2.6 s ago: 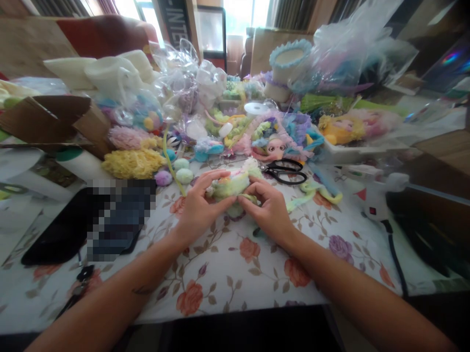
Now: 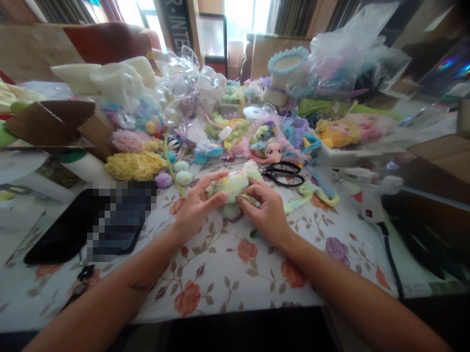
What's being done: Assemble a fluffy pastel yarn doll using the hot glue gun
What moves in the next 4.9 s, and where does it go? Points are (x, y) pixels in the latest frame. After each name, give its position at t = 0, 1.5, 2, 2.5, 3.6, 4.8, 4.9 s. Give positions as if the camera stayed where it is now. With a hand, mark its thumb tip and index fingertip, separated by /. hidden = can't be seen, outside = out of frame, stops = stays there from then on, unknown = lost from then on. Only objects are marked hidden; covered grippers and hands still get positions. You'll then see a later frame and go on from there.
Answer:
doll head with pastel green yarn hair: (235, 185) (231, 185) (232, 185) (232, 184) (230, 184) (226, 188) (226, 187)
left hand: (227, 190)/(229, 173) (224, 189)/(226, 173) (230, 195)/(226, 173) (231, 194)/(224, 174) (190, 161)/(222, 171) (239, 206)/(228, 176) (238, 203)/(227, 175)
right hand: (240, 197)/(245, 203) (240, 197)/(241, 203) (239, 198)/(239, 203) (237, 200)/(238, 203) (237, 199)/(241, 200) (238, 206)/(238, 216) (239, 202)/(242, 212)

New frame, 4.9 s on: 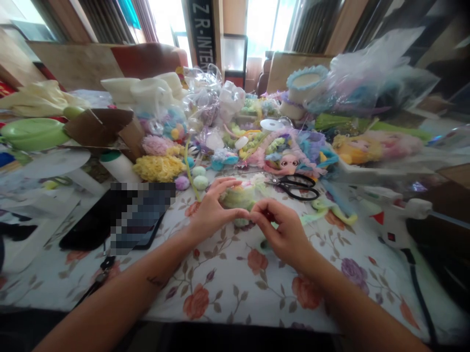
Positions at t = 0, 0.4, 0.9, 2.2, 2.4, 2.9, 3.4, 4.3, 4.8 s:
doll head with pastel green yarn hair: (242, 195) (235, 184) (241, 183) (255, 206) stops
left hand: (253, 211)/(243, 183) (223, 175)/(227, 174) (223, 178)/(230, 174) (253, 219)/(255, 193) stops
right hand: (255, 211)/(257, 221) (268, 201)/(274, 222) (277, 193)/(277, 186) (265, 216)/(260, 197) stops

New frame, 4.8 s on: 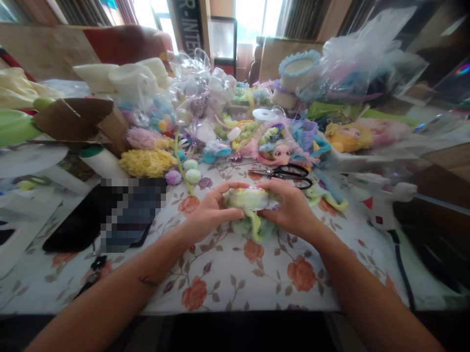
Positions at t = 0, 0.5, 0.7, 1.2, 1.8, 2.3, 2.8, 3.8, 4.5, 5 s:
doll head with pastel green yarn hair: (250, 198) (257, 185) (253, 193) (250, 197) (251, 192) (243, 187) (244, 182) stops
left hand: (249, 212)/(249, 188) (235, 200)/(243, 171) (241, 206)/(250, 181) (234, 209)/(250, 185) (243, 209)/(241, 181) (235, 205)/(234, 176) (239, 200)/(231, 171) (244, 197)/(236, 173) stops
right hand: (257, 207)/(254, 191) (269, 194)/(264, 179) (262, 199)/(256, 186) (262, 202)/(251, 188) (255, 199)/(253, 176) (239, 210)/(248, 209) (248, 203)/(242, 204) (254, 201)/(251, 203) (243, 207)/(249, 204) (245, 203)/(248, 203)

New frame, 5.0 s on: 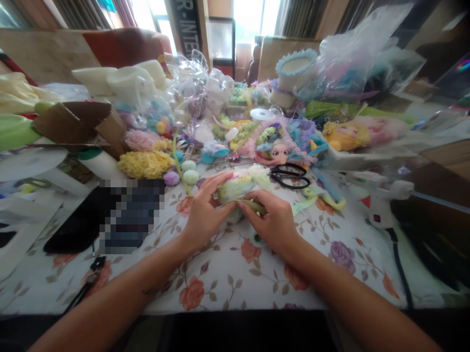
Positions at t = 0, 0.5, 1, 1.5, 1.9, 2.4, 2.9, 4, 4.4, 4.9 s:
doll head with pastel green yarn hair: (243, 184) (242, 185) (241, 184) (241, 186) (240, 187) (241, 187) (242, 187) (238, 187) (238, 187) (233, 182)

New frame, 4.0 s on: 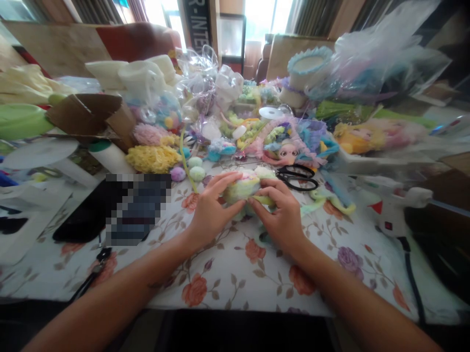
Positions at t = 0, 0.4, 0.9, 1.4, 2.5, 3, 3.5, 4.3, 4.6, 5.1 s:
doll head with pastel green yarn hair: (245, 186) (245, 186) (241, 180) (242, 175) (243, 177) (248, 180) stops
white hot glue gun: (394, 201) (394, 201) (394, 201) (394, 201) (296, 213) (287, 223) (285, 219) stops
left hand: (243, 199)/(243, 176) (243, 199)/(243, 177) (239, 194)/(235, 169) (238, 190)/(229, 164) (238, 194)/(233, 168) (242, 196)/(236, 170) stops
right hand: (251, 198)/(254, 200) (251, 197)/(255, 200) (252, 204)/(244, 208) (251, 212)/(252, 204) (275, 235)/(272, 233) (272, 239)/(274, 253) (271, 236)/(274, 252) (271, 238)/(278, 257) stops

